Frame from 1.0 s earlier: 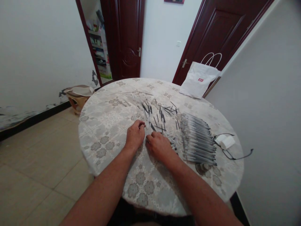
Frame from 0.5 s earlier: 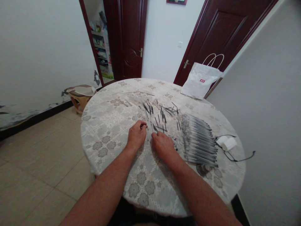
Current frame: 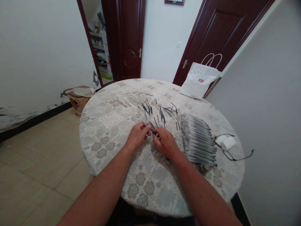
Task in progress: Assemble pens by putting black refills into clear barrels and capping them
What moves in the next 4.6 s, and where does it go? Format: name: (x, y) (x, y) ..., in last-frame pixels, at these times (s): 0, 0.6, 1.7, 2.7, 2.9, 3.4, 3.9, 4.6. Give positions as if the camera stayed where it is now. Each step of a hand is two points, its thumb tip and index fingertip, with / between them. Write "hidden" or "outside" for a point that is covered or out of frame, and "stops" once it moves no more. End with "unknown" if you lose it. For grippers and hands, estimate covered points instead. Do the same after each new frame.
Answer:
clear pen barrel: (150, 130) (142, 125) (141, 123) (141, 122) (141, 122) (141, 122) (146, 125) (141, 123)
black pen refill: hidden (164, 125) (161, 125) (162, 124) (160, 125) (158, 128) (158, 128) hidden
left hand: (151, 125)/(152, 128) (143, 120)/(143, 125) (143, 121)/(143, 124) (143, 120)/(143, 123) (142, 119)/(142, 123) (145, 120)/(144, 123) (153, 127)/(153, 126) (145, 121)/(147, 123)
right hand: (155, 135)/(153, 133) (166, 130)/(167, 131) (164, 129)/(163, 129) (168, 128)/(166, 128) (168, 128)/(165, 128) (166, 130)/(163, 130) (164, 128)/(164, 126) (161, 148)/(160, 149)

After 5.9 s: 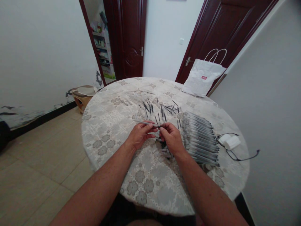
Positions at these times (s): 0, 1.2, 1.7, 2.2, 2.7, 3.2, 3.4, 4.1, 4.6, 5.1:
clear pen barrel: (145, 124) (146, 124) (147, 124) (147, 124) (147, 124) (146, 124) (146, 124) (149, 124) (165, 116) (164, 116)
left hand: (153, 125)/(154, 124) (155, 127)/(156, 126) (156, 128)/(156, 127) (155, 128)/(156, 127) (155, 127)/(156, 127) (155, 127)/(156, 126) (155, 127)/(156, 127) (156, 128)/(157, 128) (156, 136)/(161, 134) (155, 137)/(157, 138)
right hand: (160, 128)/(161, 128) (163, 127)/(160, 134) (162, 129)/(160, 137) (161, 129)/(160, 137) (162, 129)/(160, 136) (162, 129)/(160, 133) (160, 131)/(159, 133) (159, 132)/(157, 131) (171, 125)/(170, 123) (171, 125)/(170, 124)

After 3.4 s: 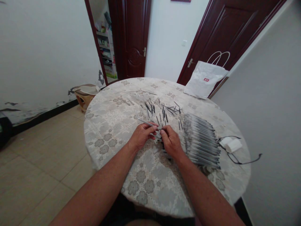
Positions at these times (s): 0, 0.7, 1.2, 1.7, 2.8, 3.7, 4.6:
clear pen barrel: (149, 124) (151, 125) (167, 117) (166, 117) (151, 125) (148, 125) (187, 121)
clear pen cap: hidden hidden hidden (159, 133) (140, 118) (141, 119) hidden
left hand: (158, 128)/(158, 127) (159, 128)/(159, 129) (157, 136)/(163, 134) (157, 138)/(158, 138) (141, 117)/(141, 115) (140, 116)/(140, 116) (145, 119)/(143, 117)
right hand: (162, 131)/(161, 133) (161, 132)/(159, 132) (173, 126)/(172, 124) (173, 126)/(172, 125) (161, 134)/(159, 130) (157, 132)/(156, 132) (189, 123)/(186, 123)

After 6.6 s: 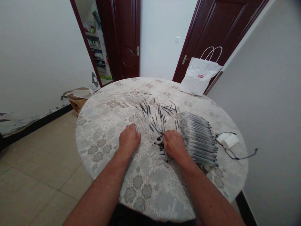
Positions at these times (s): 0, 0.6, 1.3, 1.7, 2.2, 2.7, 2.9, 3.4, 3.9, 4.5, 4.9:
clear pen barrel: hidden (139, 125) (140, 125) (140, 126) (134, 121) (136, 116) (135, 116) (134, 117) (142, 122) (145, 124) (145, 124)
left hand: (136, 133)/(135, 126) (140, 128)/(140, 123) (143, 127)/(141, 124) (142, 129)/(142, 124) (137, 121)/(136, 120) (135, 113)/(131, 115) (134, 113)/(131, 115) (133, 115)/(130, 116) (143, 119)/(141, 120) (145, 120)/(144, 122) (145, 121)/(145, 123)
right hand: (164, 137)/(164, 137) (160, 135)/(161, 136) (160, 134)/(159, 134) (158, 135)/(159, 133) (159, 131)/(158, 130) (160, 132)/(159, 133) (159, 133)/(159, 134) (159, 134)/(158, 135) (157, 130)/(153, 130) stops

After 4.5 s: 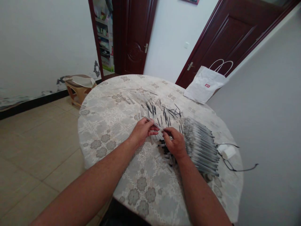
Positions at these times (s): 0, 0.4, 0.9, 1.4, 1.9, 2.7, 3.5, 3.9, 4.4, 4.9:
small black pen tip: hidden hidden hidden hidden hidden (161, 140) (163, 128) stops
right hand: (165, 134)/(163, 131) (164, 133)/(164, 131) (163, 134)/(162, 134) (163, 134)/(162, 134) (162, 145)/(161, 143) (162, 141)/(161, 141) (166, 128)/(164, 129) stops

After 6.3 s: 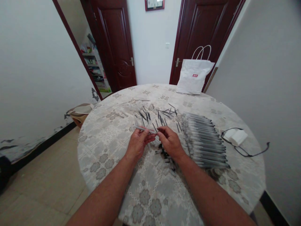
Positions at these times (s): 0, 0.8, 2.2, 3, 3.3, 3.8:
right hand: (159, 134)/(157, 130) (160, 132)/(159, 139) (157, 136)/(158, 135) (159, 134)/(159, 140) (160, 133)/(160, 141) (157, 133)/(155, 134)

